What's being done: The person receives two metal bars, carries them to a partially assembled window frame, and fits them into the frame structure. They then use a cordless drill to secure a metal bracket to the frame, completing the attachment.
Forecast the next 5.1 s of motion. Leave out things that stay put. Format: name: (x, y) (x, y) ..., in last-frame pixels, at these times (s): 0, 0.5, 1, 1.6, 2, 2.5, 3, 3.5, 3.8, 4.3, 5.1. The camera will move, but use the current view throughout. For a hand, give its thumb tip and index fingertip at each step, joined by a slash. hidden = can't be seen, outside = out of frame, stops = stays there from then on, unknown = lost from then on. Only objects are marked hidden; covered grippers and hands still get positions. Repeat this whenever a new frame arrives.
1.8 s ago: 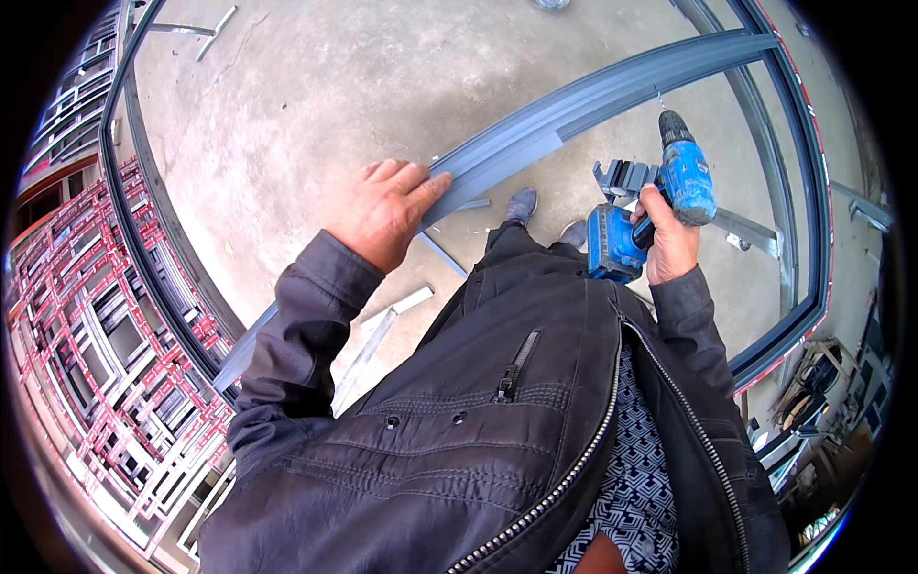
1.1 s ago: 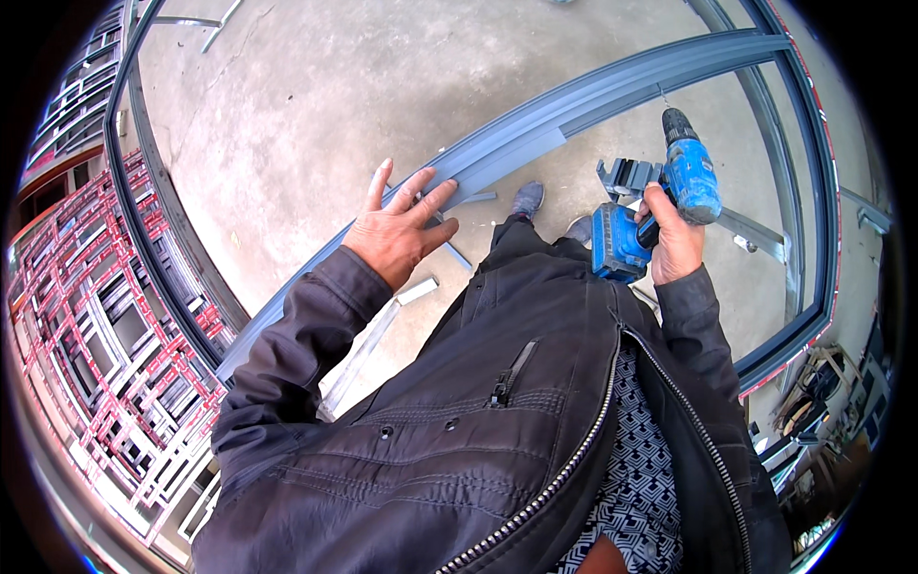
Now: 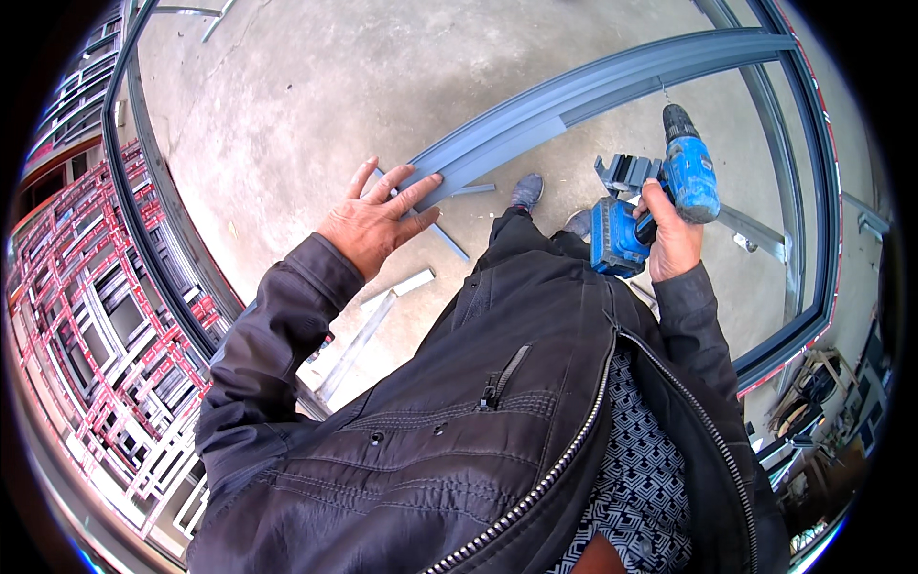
blue cordless drill: (690, 172) (688, 172) (688, 174) (686, 177) (678, 180) (659, 190) (664, 201) (664, 218) (658, 230) (654, 243) (633, 242)
small grey metal bracket: (625, 172) (625, 174) (623, 176) (624, 175) (620, 172) (610, 184) (592, 146) (554, 123) stops
small grey metal bracket: hidden (405, 235) (401, 227) (399, 224) (394, 217) stops
left hand: (388, 223)/(434, 211) (392, 223)/(432, 201) (386, 233)/(418, 195) (375, 237)/(418, 191) (458, 205)/(452, 169) (630, 193)/(591, 182) (593, 145)/(589, 151) (549, 121)/(547, 122) (552, 119)/(550, 121) (553, 116)/(551, 117) (534, 122)/(550, 128)
right hand: (649, 181)/(651, 180) (646, 185)/(652, 175) (646, 183)/(650, 180) (643, 183)/(650, 173) (631, 190)/(648, 173) (618, 207)/(640, 184) (630, 213)/(649, 195) (638, 232)/(653, 211) (633, 241)/(647, 214) (631, 253)/(642, 225) (619, 246)/(623, 221)

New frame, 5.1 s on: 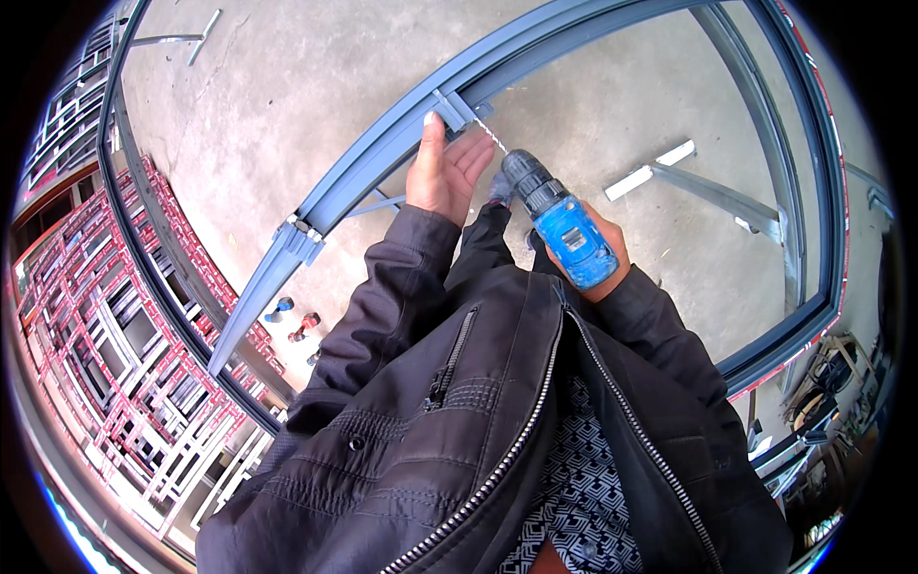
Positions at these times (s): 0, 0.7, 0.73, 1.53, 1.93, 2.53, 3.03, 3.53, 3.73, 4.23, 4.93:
blue cordless drill: (569, 234) (573, 232) (572, 232) (567, 248) (569, 245) (573, 251) (564, 247) (561, 243) (549, 243) (542, 240) (535, 225)
left hand: (433, 119)/(465, 120) (473, 146)/(475, 93) (472, 146)/(474, 93) (455, 138)/(457, 90) (453, 136)/(454, 89) (451, 138)/(450, 88) (451, 139)/(449, 87) (452, 139)/(447, 87) (451, 138)/(448, 87) (449, 143)/(453, 91) (450, 148)/(456, 93)
right hand: (553, 240)/(555, 211) (551, 246)/(557, 211) (550, 246)/(558, 210) (550, 249)/(557, 216) (549, 246)/(555, 220) (561, 246)/(570, 211) (553, 242)/(561, 208) (549, 239)/(557, 205) (545, 231)/(554, 203) (534, 224)/(542, 201) (523, 209)/(532, 187)

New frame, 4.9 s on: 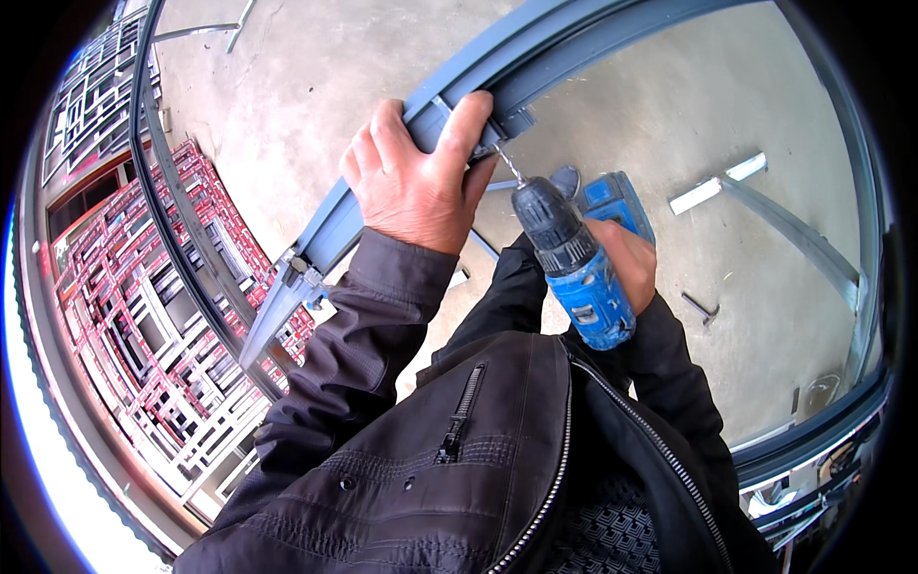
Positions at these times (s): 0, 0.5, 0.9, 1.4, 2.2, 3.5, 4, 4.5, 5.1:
blue cordless drill: (581, 280) (584, 286) (584, 287) (585, 287) (581, 285) (568, 274) (567, 275) (565, 274) (560, 264)
right hand: (569, 255)/(582, 228) (570, 261)/(584, 235) (571, 261)/(586, 238) (572, 257)/(587, 242) (575, 255)/(590, 238) (567, 247)/(584, 229) (568, 245)/(588, 232) (575, 242)/(587, 230) (577, 230)/(586, 218)

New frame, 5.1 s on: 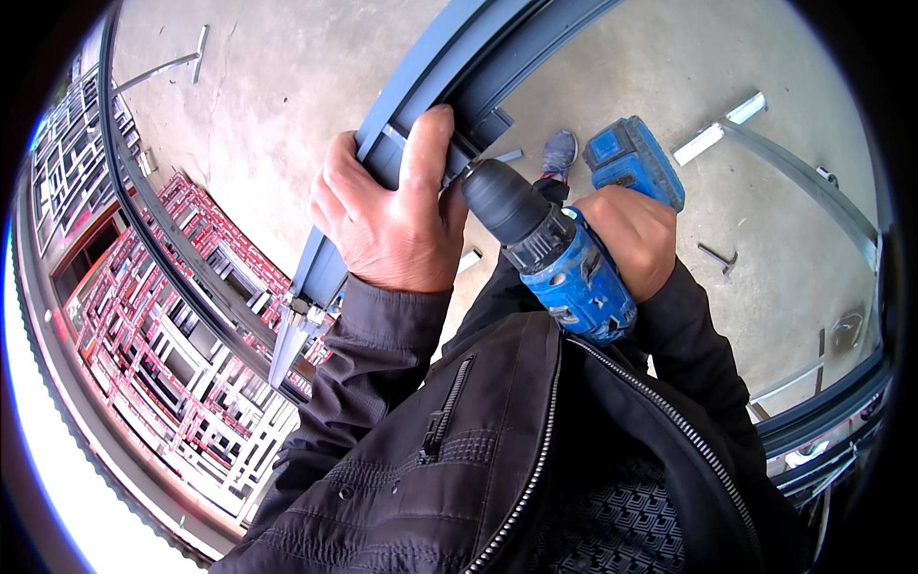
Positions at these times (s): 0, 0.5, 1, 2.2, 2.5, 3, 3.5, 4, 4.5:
blue cordless drill: (564, 267) (597, 308) (605, 317) (561, 277) (562, 280) (563, 282) (563, 282) (562, 281) (558, 265)
small grey metal bracket: (463, 145) (452, 145) (440, 147) (436, 154) (439, 155) (439, 158) (440, 162) (439, 162) (448, 156)
left hand: (448, 177)/(431, 109) (457, 176)/(428, 108) (451, 171)/(427, 103) (440, 175)/(410, 106) (439, 178)/(410, 110) (444, 174)/(411, 111) (444, 179)/(406, 116) (440, 182)/(403, 120) (442, 184)/(413, 118)
right hand: (578, 225)/(586, 213) (605, 274)/(613, 255) (607, 291)/(615, 264) (575, 241)/(579, 222) (575, 243)/(580, 229) (574, 246)/(583, 235) (578, 243)/(585, 234) (580, 241)/(586, 235) (574, 232)/(578, 220)

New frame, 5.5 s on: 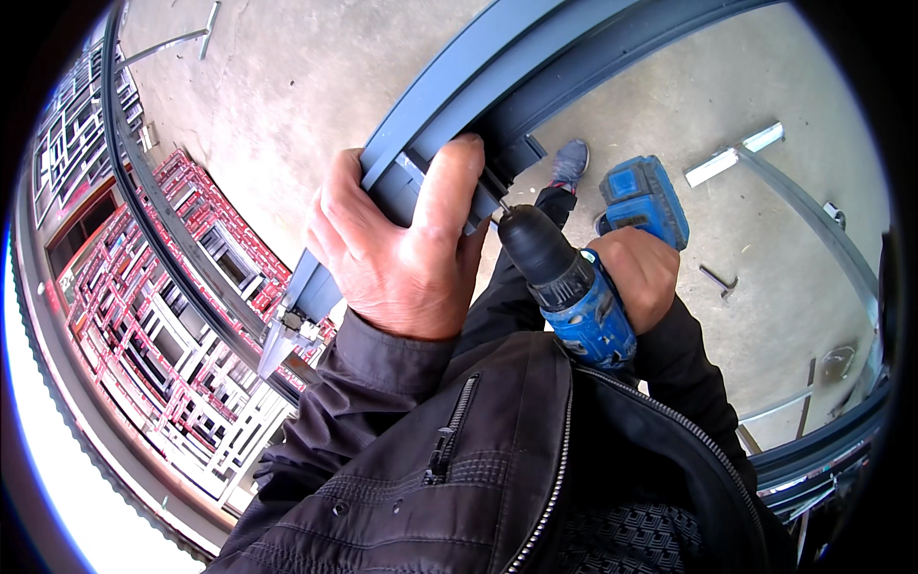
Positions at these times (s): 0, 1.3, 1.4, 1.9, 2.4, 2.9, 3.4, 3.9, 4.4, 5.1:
blue cordless drill: (578, 303) (573, 300) (573, 300) (571, 300) (566, 298) (564, 296) (561, 295) (557, 285) (584, 310) (674, 302)
small grey metal bracket: (492, 179) (477, 173) (478, 174) (474, 174) (464, 171) (458, 168) (456, 169) (461, 168) (465, 168) (476, 146)
left hand: (474, 208)/(450, 141) (461, 206)/(442, 129) (461, 207)/(442, 129) (460, 206)/(443, 128) (467, 201)/(461, 128) (442, 201)/(438, 125) (441, 201)/(436, 124) (445, 206)/(429, 126) (456, 201)/(428, 130) (463, 184)/(456, 117)
right hand: (590, 265)/(596, 249) (590, 260)/(597, 248) (589, 261)/(597, 248) (587, 260)/(596, 247) (587, 255)/(594, 245) (586, 254)/(595, 248) (586, 249)/(590, 245) (587, 245)/(592, 237) (606, 273)/(610, 263) (668, 307)/(686, 286)

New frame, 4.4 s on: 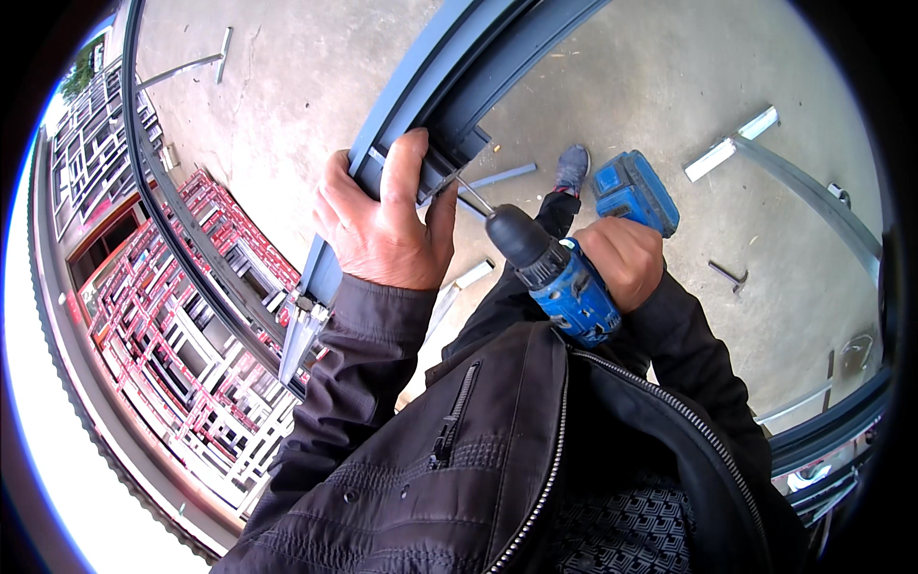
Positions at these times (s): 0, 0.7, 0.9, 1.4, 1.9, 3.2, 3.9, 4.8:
blue cordless drill: (565, 287) (662, 282) (686, 278) (709, 282) hidden hidden hidden (694, 274)
small grey metal bracket: (443, 164) (453, 146) (462, 138) (546, 222) (476, 228) hidden (317, 172) hidden
small grey metal bracket: (310, 310) (310, 310) (310, 310) (310, 310) (310, 310) (310, 310) (310, 310) (311, 266)
left hand: (439, 193)/(404, 133) (445, 178)/(426, 121) (453, 175)/(433, 119) (546, 248)/(523, 191) (503, 237)/(461, 222) (485, 249)/(480, 246) (365, 341)/(349, 312) (340, 271)/(306, 226)
right hand: (585, 252)/(586, 241) (658, 288)/(673, 265) (676, 291)/(691, 275) (690, 298)/(712, 279) unknown

